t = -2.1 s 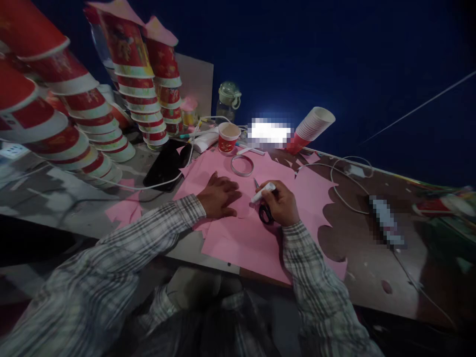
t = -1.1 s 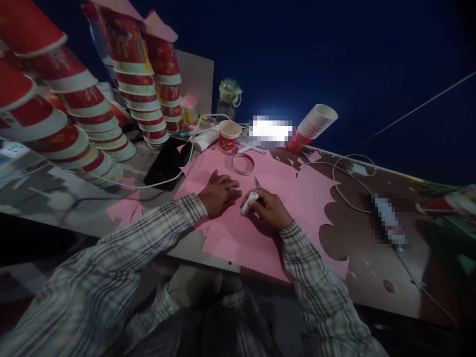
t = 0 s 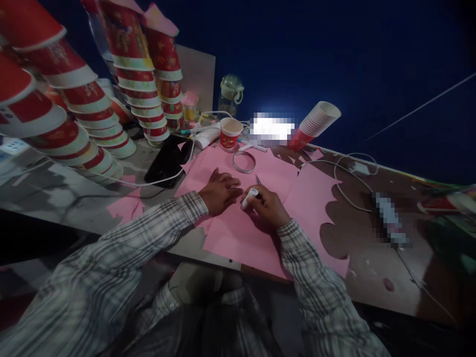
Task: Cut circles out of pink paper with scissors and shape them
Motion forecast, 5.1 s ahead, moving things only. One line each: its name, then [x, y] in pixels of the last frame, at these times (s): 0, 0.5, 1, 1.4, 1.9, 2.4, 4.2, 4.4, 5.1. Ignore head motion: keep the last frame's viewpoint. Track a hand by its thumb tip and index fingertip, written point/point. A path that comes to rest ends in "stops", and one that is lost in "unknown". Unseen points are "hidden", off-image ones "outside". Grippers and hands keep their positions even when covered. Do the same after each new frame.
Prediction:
white glue stick: [250, 198] [252, 193] [256, 191] [260, 196] [257, 198] [261, 195] [267, 188] [274, 183] [270, 177]
left hand: [236, 200]/[242, 194] [236, 200]/[244, 193] [236, 200]/[243, 193] [237, 200]/[242, 193] [236, 200]/[242, 193] [236, 201]/[243, 194] [236, 201]/[242, 193] [236, 201]/[243, 193] [242, 195]/[248, 185]
right hand: [247, 199]/[244, 198] [250, 192]/[248, 191] [257, 189]/[255, 186] [262, 189]/[258, 190] [258, 192]/[256, 192] [261, 190]/[260, 190] [268, 188]/[265, 185] [277, 183]/[277, 178] [275, 179]/[271, 178]

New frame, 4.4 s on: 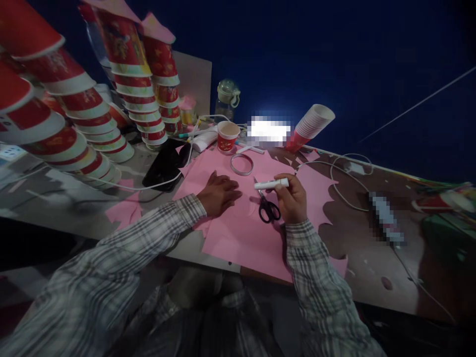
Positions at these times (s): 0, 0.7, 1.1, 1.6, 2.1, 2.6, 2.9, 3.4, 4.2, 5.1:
white glue stick: [271, 184] [268, 179] [259, 181] [290, 174] [280, 180] stops
pink paper circle: [240, 202] [241, 202] [243, 200] [241, 201] [240, 200] [240, 200] [240, 201] [235, 203] [245, 191] [244, 190]
left hand: [235, 203]/[241, 195] [240, 197]/[246, 187] [243, 203]/[255, 184] [236, 195]/[237, 187] [233, 197]/[231, 191] [232, 192]/[229, 193] [234, 203]/[230, 195] [236, 191]/[233, 187] [238, 193]/[232, 191] [240, 193]/[231, 196]
right hand: [274, 185]/[274, 180] [272, 181]/[269, 180] [255, 192]/[255, 184] [281, 179]/[285, 176] [274, 183]/[276, 184] [273, 184]/[277, 187] [272, 186]/[278, 187] [317, 183]/[311, 176] [256, 190]/[253, 191] [250, 190]/[251, 193]

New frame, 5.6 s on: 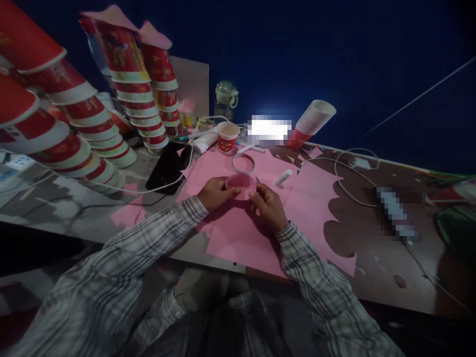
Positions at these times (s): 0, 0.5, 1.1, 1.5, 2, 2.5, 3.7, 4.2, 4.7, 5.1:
pink paper circle: [241, 186] [245, 187] [245, 186] [245, 184] [251, 186] stops
right hand: [249, 191]/[249, 192] [255, 186]/[253, 198] [253, 186]/[252, 196] [245, 193]/[252, 179] [245, 195]/[254, 177] [245, 196]/[255, 176] [248, 192]/[259, 177] [249, 191]/[257, 178] [253, 187]/[254, 180] [251, 187]/[253, 181]

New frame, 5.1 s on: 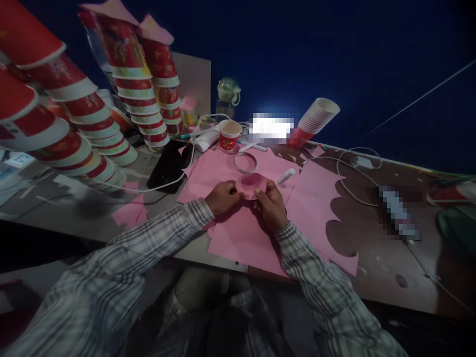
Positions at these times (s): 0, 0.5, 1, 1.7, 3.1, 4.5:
pink paper circle: [251, 185] [253, 182] [247, 188] [245, 196] [244, 192] [242, 183]
left hand: [249, 194]/[239, 196] [247, 190]/[243, 195] [233, 184]/[239, 182] [237, 171]/[240, 178] [244, 181]/[234, 188] [233, 183]/[235, 184]

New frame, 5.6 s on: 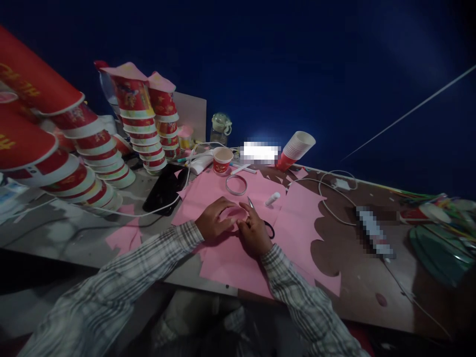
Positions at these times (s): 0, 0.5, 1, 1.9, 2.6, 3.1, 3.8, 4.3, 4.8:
pink paper circle: [233, 213] [231, 210] [228, 206] [237, 207] [238, 203] [244, 214] stops
left hand: [234, 219]/[238, 209] [229, 204]/[229, 208] [224, 194]/[227, 198] [237, 213]/[237, 204] [238, 213]/[231, 215] [233, 213]/[231, 216] [235, 211]/[229, 219] [235, 213]/[232, 219] [237, 214]/[227, 221]
right hand: [238, 220]/[238, 204] [235, 226]/[238, 202] [237, 222]/[241, 202] [246, 215]/[250, 200] [246, 216]/[252, 203] [244, 218]/[245, 207] [236, 221]/[239, 206] [237, 220]/[239, 207] unknown

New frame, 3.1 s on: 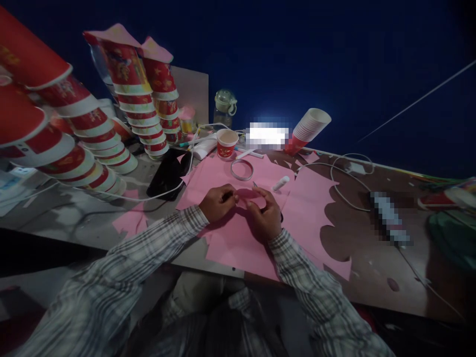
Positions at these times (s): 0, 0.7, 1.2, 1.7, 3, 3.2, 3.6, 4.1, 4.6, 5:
pink paper circle: [250, 198] [247, 201] [246, 202] [248, 200] [250, 206] [249, 208] stops
left hand: [238, 197]/[236, 200] [240, 195]/[235, 203] [240, 197]/[238, 204] [243, 198]/[232, 205] [244, 207]/[245, 200] stops

